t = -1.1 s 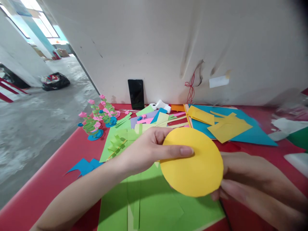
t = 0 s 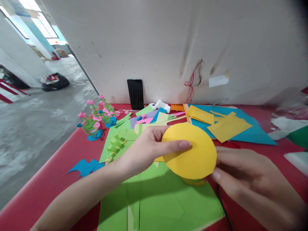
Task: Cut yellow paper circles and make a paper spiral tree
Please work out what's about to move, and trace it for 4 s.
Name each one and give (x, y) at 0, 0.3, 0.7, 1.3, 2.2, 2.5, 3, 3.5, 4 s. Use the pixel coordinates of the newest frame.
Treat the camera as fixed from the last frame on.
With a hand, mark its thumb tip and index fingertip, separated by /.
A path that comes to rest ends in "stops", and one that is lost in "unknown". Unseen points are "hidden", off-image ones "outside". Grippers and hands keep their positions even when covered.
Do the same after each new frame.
yellow paper circle stack: (189, 151) (188, 149) (186, 147) (186, 150) (191, 159) (191, 162) (190, 163) (191, 165) (191, 166)
left hand: (190, 145)/(194, 141) (189, 143)/(193, 137) (188, 141)/(190, 136) (191, 141)/(193, 143) (198, 159)/(188, 171) (198, 161)/(189, 173) (197, 157)/(196, 167) (200, 161)/(197, 169) (199, 166)/(193, 175)
right hand: (192, 164)/(188, 166) (207, 166)/(223, 190) (220, 166)/(205, 155) (208, 154)/(201, 158) (200, 149)/(201, 144) (198, 153)/(200, 145) (198, 152)/(192, 132) (200, 143)/(193, 135) (200, 146)/(192, 137)

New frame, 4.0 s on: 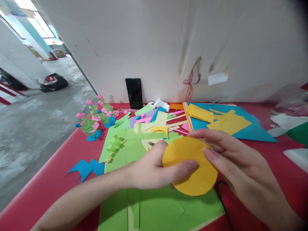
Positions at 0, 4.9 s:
yellow paper circle stack: (190, 166) (171, 143)
left hand: (198, 165)/(192, 174) (178, 142)/(182, 147)

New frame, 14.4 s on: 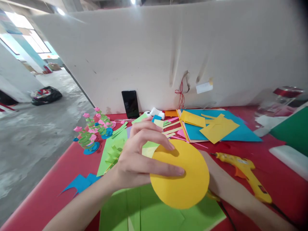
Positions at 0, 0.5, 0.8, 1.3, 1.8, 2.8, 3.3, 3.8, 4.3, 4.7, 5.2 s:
yellow paper circle stack: (180, 175) (180, 165) (185, 154) (176, 150) (171, 145) (170, 145) (172, 145) (173, 144) (175, 144) (178, 145) (182, 158)
yellow paper circle: hidden hidden hidden hidden (196, 128) (192, 137) (208, 121) (199, 126) (218, 132) (185, 145) hidden
scissors with red and yellow handles: (213, 160) (192, 166) (182, 169) stops
left hand: (177, 170)/(181, 174) (178, 157)/(177, 172) (177, 151)/(184, 133) (171, 138)/(187, 137) (168, 136)/(176, 133) (180, 147)/(179, 138) (174, 139)/(176, 138) (169, 135)/(176, 135) (167, 133)/(178, 132) (170, 136)/(184, 134) (160, 134)/(180, 135)

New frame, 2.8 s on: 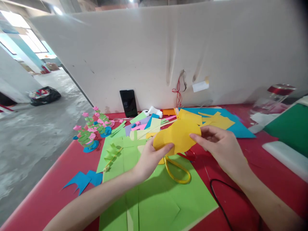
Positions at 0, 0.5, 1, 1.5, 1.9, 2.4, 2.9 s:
yellow paper circle stack: (165, 141) (167, 141) (168, 140) (170, 140) (173, 141) (176, 153) (172, 155)
yellow paper circle: (186, 133) (200, 118) (192, 123) (209, 128) (179, 141) hidden hidden
left hand: (174, 143)/(174, 135) (168, 135)/(170, 134) (164, 132)/(171, 132) (162, 130)/(172, 129) (164, 132)/(178, 131) (155, 130)/(174, 131) (169, 143)/(175, 140)
right hand: (189, 135)/(196, 136) (206, 121)/(208, 123) (198, 127)/(203, 130) (206, 128)/(205, 130) (183, 138)/(183, 137) (187, 150)/(184, 149) (181, 156)/(173, 154)

